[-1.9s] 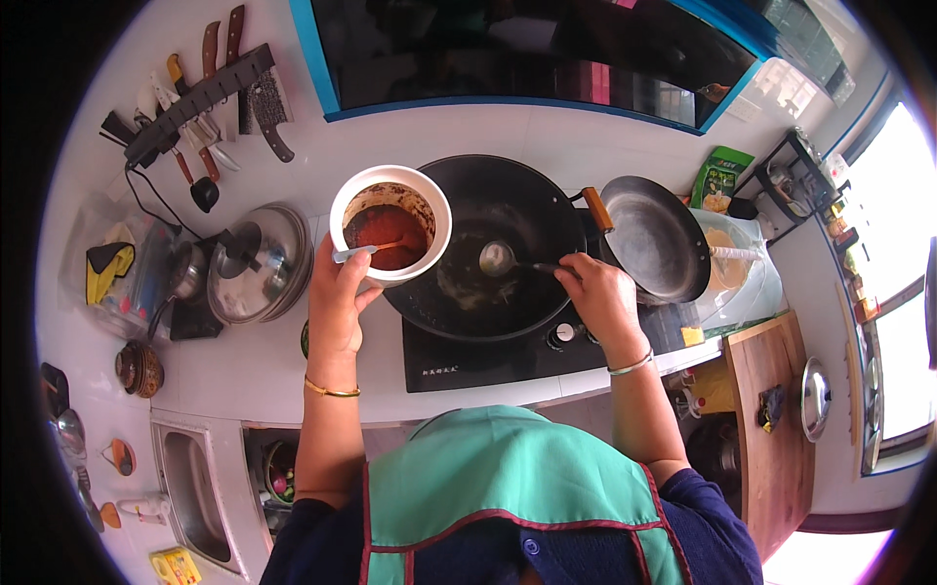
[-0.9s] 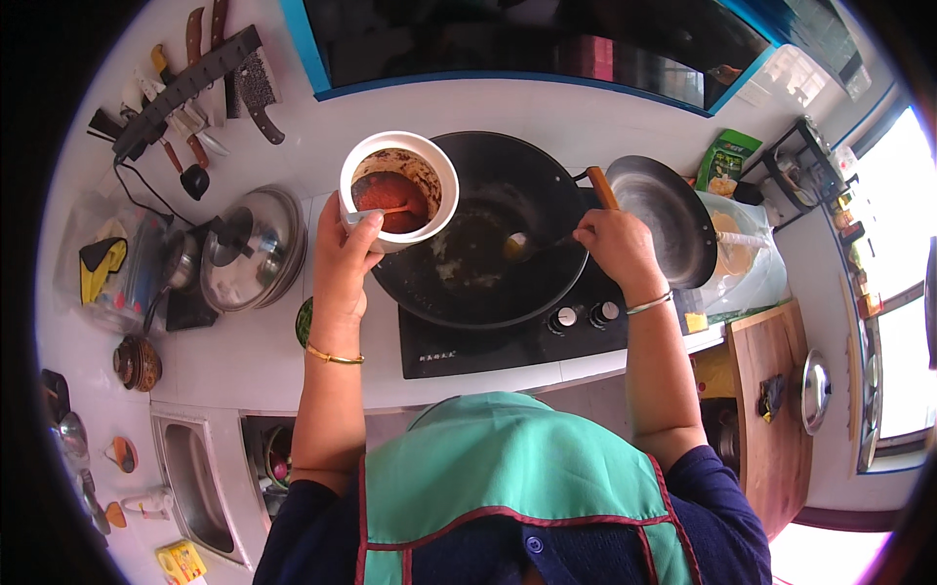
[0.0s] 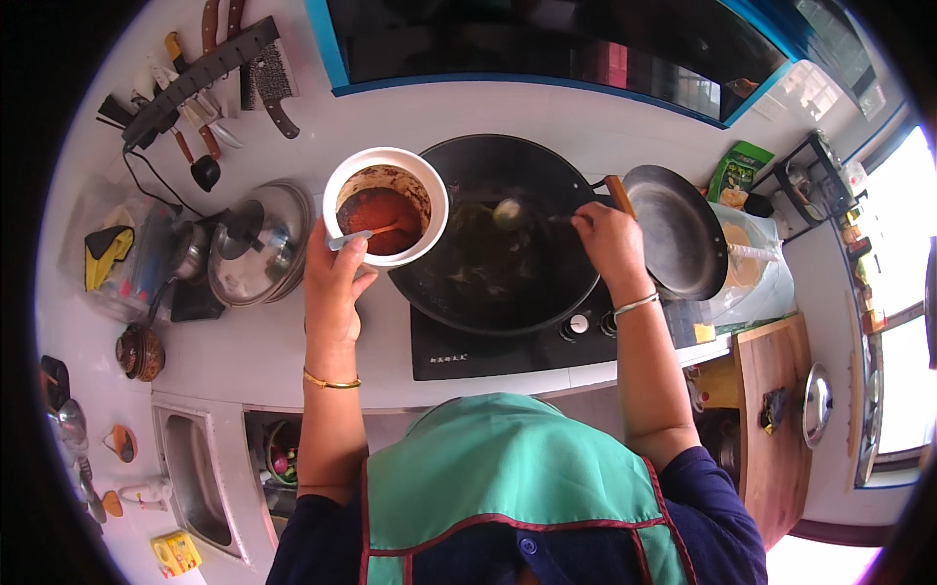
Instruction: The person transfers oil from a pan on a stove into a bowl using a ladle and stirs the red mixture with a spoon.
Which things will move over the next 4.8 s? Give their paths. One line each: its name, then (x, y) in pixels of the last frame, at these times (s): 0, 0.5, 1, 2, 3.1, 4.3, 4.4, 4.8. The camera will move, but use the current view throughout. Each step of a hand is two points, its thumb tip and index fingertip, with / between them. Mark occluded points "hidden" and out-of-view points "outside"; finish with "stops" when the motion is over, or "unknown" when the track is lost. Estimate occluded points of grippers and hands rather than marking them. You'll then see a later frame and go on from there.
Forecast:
white ceramic bowl: (385, 208) (375, 209) (407, 217) (428, 210) (470, 219) (409, 220) (424, 222) (474, 228)
metal ladle with dark handle: (545, 218) (491, 246) (523, 191) (568, 231) (542, 179) (502, 202) (518, 184) (561, 181)
small metal spoon: (363, 234) (352, 238) (382, 238) (407, 231) (455, 231) (385, 241) (398, 242) (454, 238)
left hand: (357, 234)/(343, 212) (350, 237)/(335, 216) (380, 235)/(365, 221) (413, 229)/(382, 206) (445, 224)/(426, 214) (386, 239)/(366, 221) (401, 238)/(379, 221) (452, 236)/(427, 219)
right hand: (573, 218)/(580, 217) (530, 240)/(528, 242) (576, 193)/(573, 195) (594, 226)/(600, 229) (607, 208)/(609, 193) (547, 201)/(546, 203) (575, 187)/(572, 189) (631, 210)/(633, 194)

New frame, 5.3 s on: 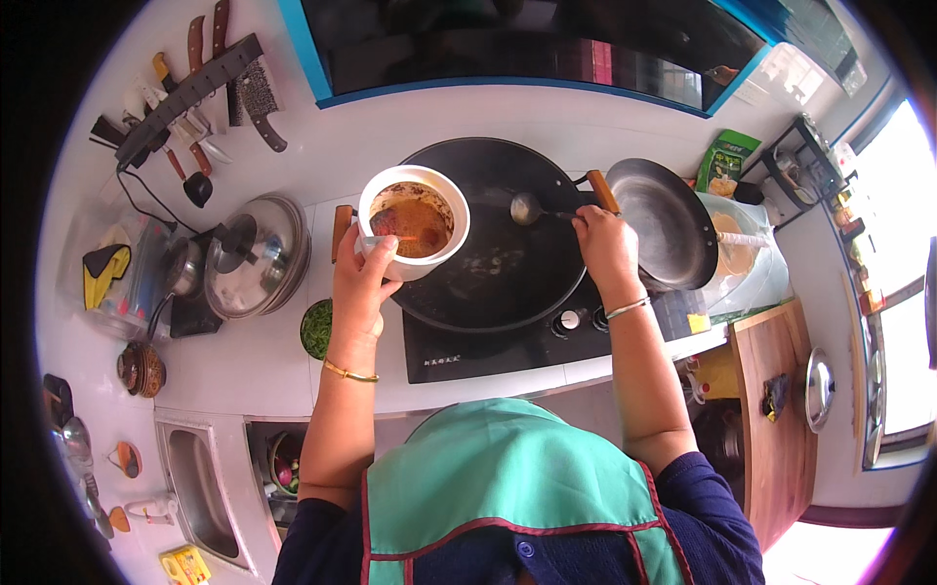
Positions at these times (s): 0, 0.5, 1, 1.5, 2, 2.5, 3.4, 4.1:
white ceramic bowl: (413, 219) (383, 213) (419, 213) (441, 217) (401, 214) (394, 215) (425, 221) (378, 217)
metal ladle with dark handle: (553, 214) (465, 269) (530, 179) (553, 163) (509, 264) (486, 220) (555, 208) (474, 248)
small metal spoon: (379, 240) (354, 236) (381, 234) (420, 232) (366, 237) (359, 239) (390, 239) (343, 243)
left hand: (390, 235)/(370, 220) (357, 232)/(348, 219) (396, 227)/(373, 216) (422, 226)/(399, 215) (379, 231)/(365, 217) (369, 234)/(356, 217) (399, 236)/(382, 221) (352, 237)/(341, 221)
right hand: (574, 220)/(580, 216) (512, 257)/(511, 259) (586, 185)/(583, 186) (610, 198)/(613, 186) (550, 253)/(552, 252) (527, 215)/(526, 218) (585, 213)/(590, 210) (519, 241)/(518, 244)

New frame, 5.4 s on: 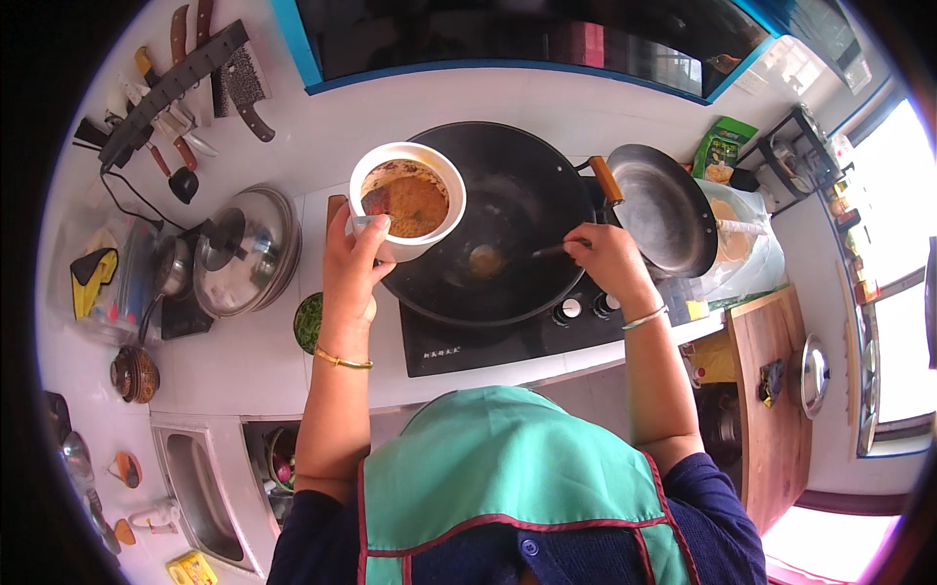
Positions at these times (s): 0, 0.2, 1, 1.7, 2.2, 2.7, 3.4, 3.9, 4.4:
white ceramic bowl: (407, 197) (402, 201) (447, 214) (393, 208) (378, 209) (436, 219) (337, 370) (380, 362) (364, 364)
metal ladle with dark handle: (523, 256) (482, 260) (540, 158) (521, 246) (477, 208) (520, 165) (332, 381) (364, 377) (363, 384)
small metal spoon: (369, 221) (365, 225) (411, 228) (355, 235) (337, 239) (399, 240) (313, 390) (355, 374) hidden
left hand: (381, 217)/(368, 197) (373, 220)/(363, 203) (422, 226)/(403, 209) (369, 227)/(350, 208) (350, 233)/(337, 216) (403, 240)/(398, 226) (311, 396)/(311, 370) (358, 380)/(357, 361) (357, 395)/(351, 367)
right hand: (567, 246)/(569, 241) (528, 246)/(527, 248) (616, 188)/(617, 174) (561, 239)/(565, 236) (530, 202)/(526, 205) (610, 208)/(615, 189) (391, 414)/(383, 406) (400, 409)/(387, 394) (386, 412)/(375, 396)

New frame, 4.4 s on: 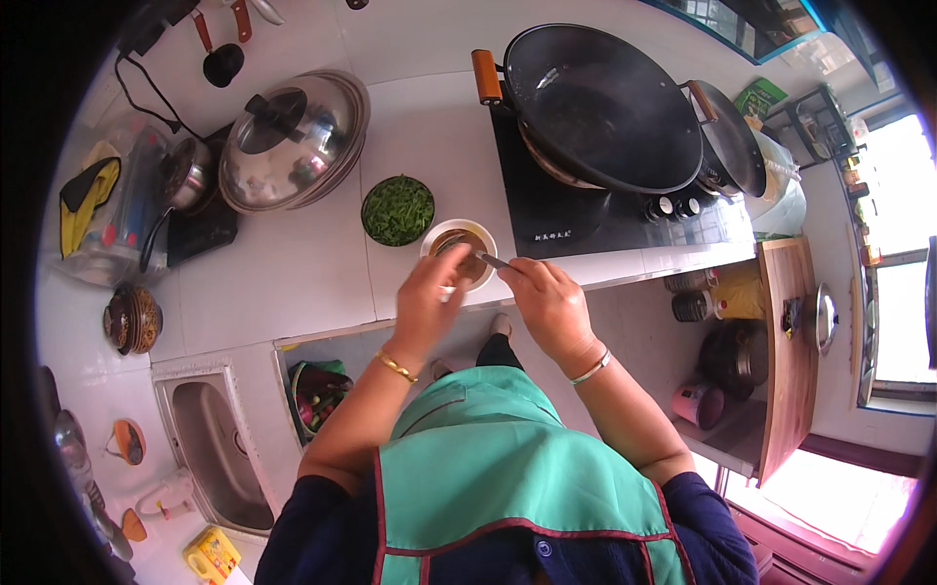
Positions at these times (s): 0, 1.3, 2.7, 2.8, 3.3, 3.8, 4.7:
metal ladle with dark handle: (490, 260) (414, 262) (413, 254) (413, 254) (413, 254) (406, 263) (411, 267)
left hand: (460, 285)/(460, 249) (412, 279)/(409, 265) (413, 270)/(410, 253) (413, 270)/(410, 253) (414, 269)/(411, 253) (413, 261)/(410, 247) (422, 264)/(421, 250)
right hand: (517, 293)/(507, 272) (479, 254)/(480, 250) (484, 271)/(481, 265) (485, 269)/(482, 263) (478, 271)/(473, 264) (479, 275)/(473, 268) (482, 284)/(474, 275)

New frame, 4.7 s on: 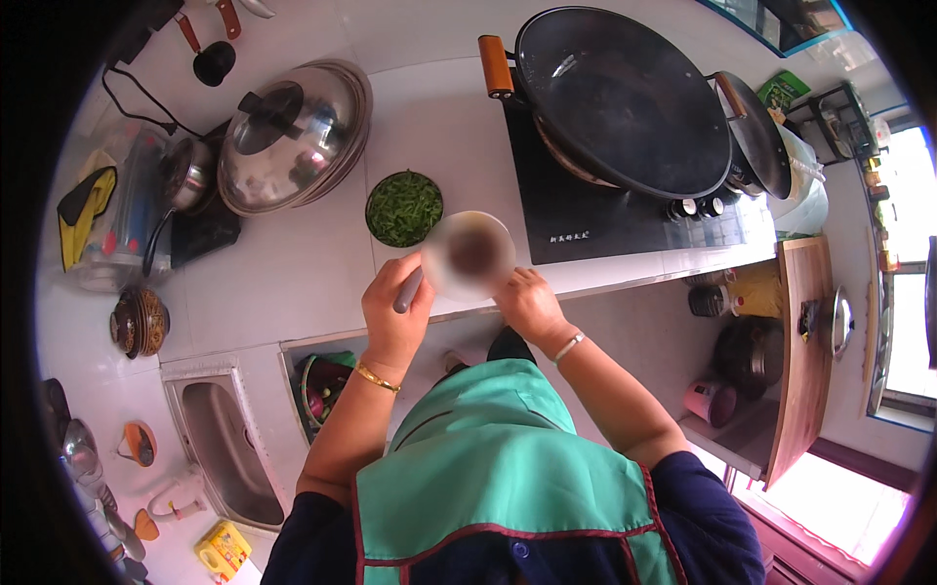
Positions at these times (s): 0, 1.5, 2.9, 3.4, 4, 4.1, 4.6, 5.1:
white ceramic bowl: (471, 254) (470, 262) (636, 207) (635, 205) (607, 163) (609, 168) (611, 193) (603, 157)
metal ladle with dark handle: (417, 275) (513, 245) (625, 108) (637, 66) (697, 43) (680, 53) (637, 119) (683, 27)
small metal spoon: hidden (471, 287) (634, 173) (626, 170) (596, 132) (600, 137) (603, 160) (590, 132)
left hand: (429, 271)/(428, 256) (442, 281)/(444, 273) (631, 144)/(622, 162) (621, 144)/(616, 165) (588, 107)/(585, 130) (591, 111)/(589, 134) (592, 135)/(595, 153) (580, 109)/(579, 129)
right hand: (494, 287)/(485, 277) (526, 253)/(542, 242) (666, 90)/(659, 95) (696, 45)/(685, 53) (765, 42)/(752, 41) (736, 43)/(725, 45) (669, 87)/(664, 95) (752, 19)/(737, 21)

